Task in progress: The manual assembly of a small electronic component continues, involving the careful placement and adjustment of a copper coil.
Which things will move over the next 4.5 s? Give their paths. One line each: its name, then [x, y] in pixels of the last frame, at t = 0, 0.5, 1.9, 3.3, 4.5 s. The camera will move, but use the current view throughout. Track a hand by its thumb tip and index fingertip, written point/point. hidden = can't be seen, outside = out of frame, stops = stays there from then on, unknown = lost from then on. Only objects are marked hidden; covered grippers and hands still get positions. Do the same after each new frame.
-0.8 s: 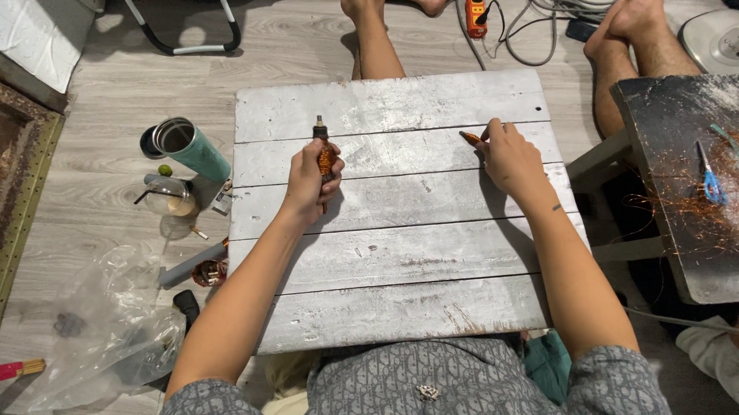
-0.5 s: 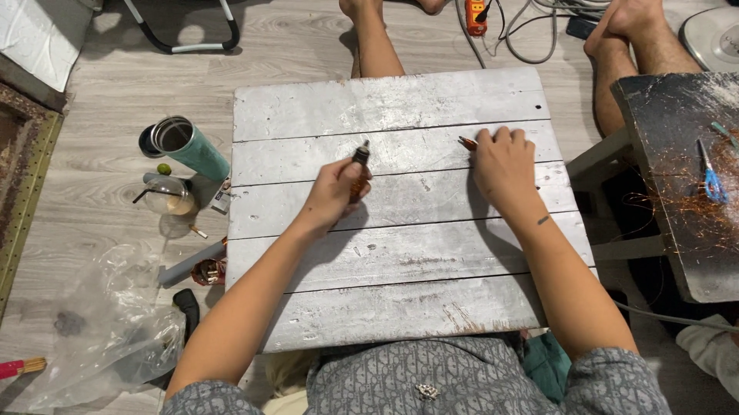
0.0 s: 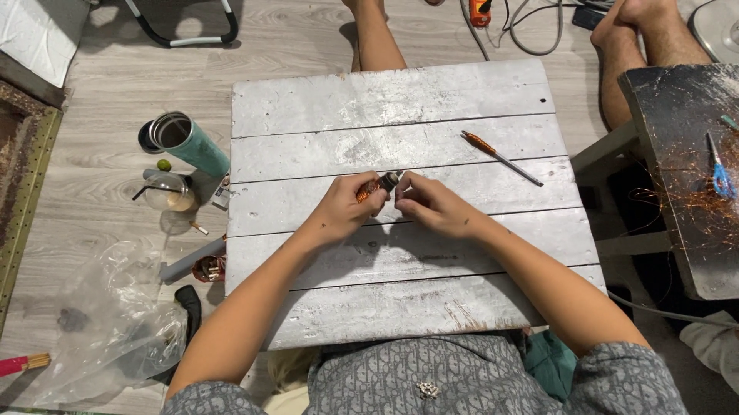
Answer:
copper-wound motor armature: [369, 190] [386, 229] [373, 206] [376, 202] [328, 159]
gray stick wrapped with copper wire: [501, 158] [501, 158] [469, 193] [456, 192] [449, 186]
left hand: [389, 187]/[377, 206] [410, 238]/[385, 243] [393, 213]/[381, 223] [400, 204]/[381, 217] [324, 142]/[340, 151]
right hand: [397, 201]/[399, 200] [404, 212]/[402, 211] [403, 214]/[407, 215] [404, 213]/[407, 214] [425, 187]/[419, 175]

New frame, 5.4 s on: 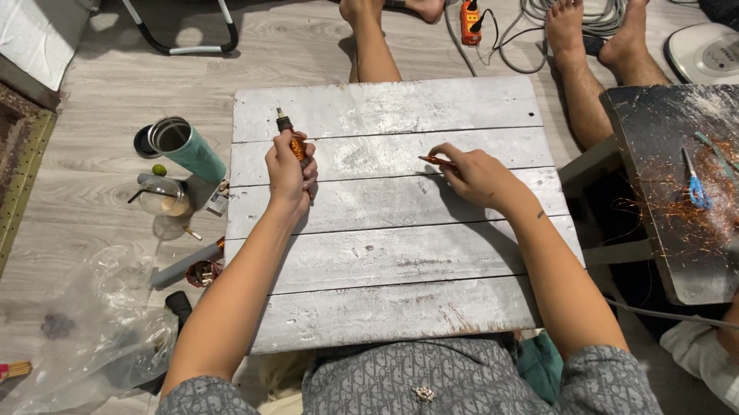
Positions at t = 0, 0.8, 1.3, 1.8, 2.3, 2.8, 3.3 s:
copper-wound motor armature: [297, 148] [287, 142] [364, 187] [373, 197] [369, 190] [392, 245] [372, 199]
gray stick wrapped with copper wire: [464, 168] [513, 145] [506, 142] stops
left hand: [287, 130]/[304, 137] [278, 124]/[295, 132] [382, 185]/[377, 194] [392, 199]/[382, 202] [385, 188]/[381, 199] [403, 258]/[398, 255] [394, 205]/[388, 215]
right hand: [444, 170]/[436, 157] [483, 140]/[481, 131] [390, 200]/[392, 174] [402, 200]/[404, 210] [411, 208]/[399, 213] [405, 203]/[407, 208] [405, 212]/[406, 219]

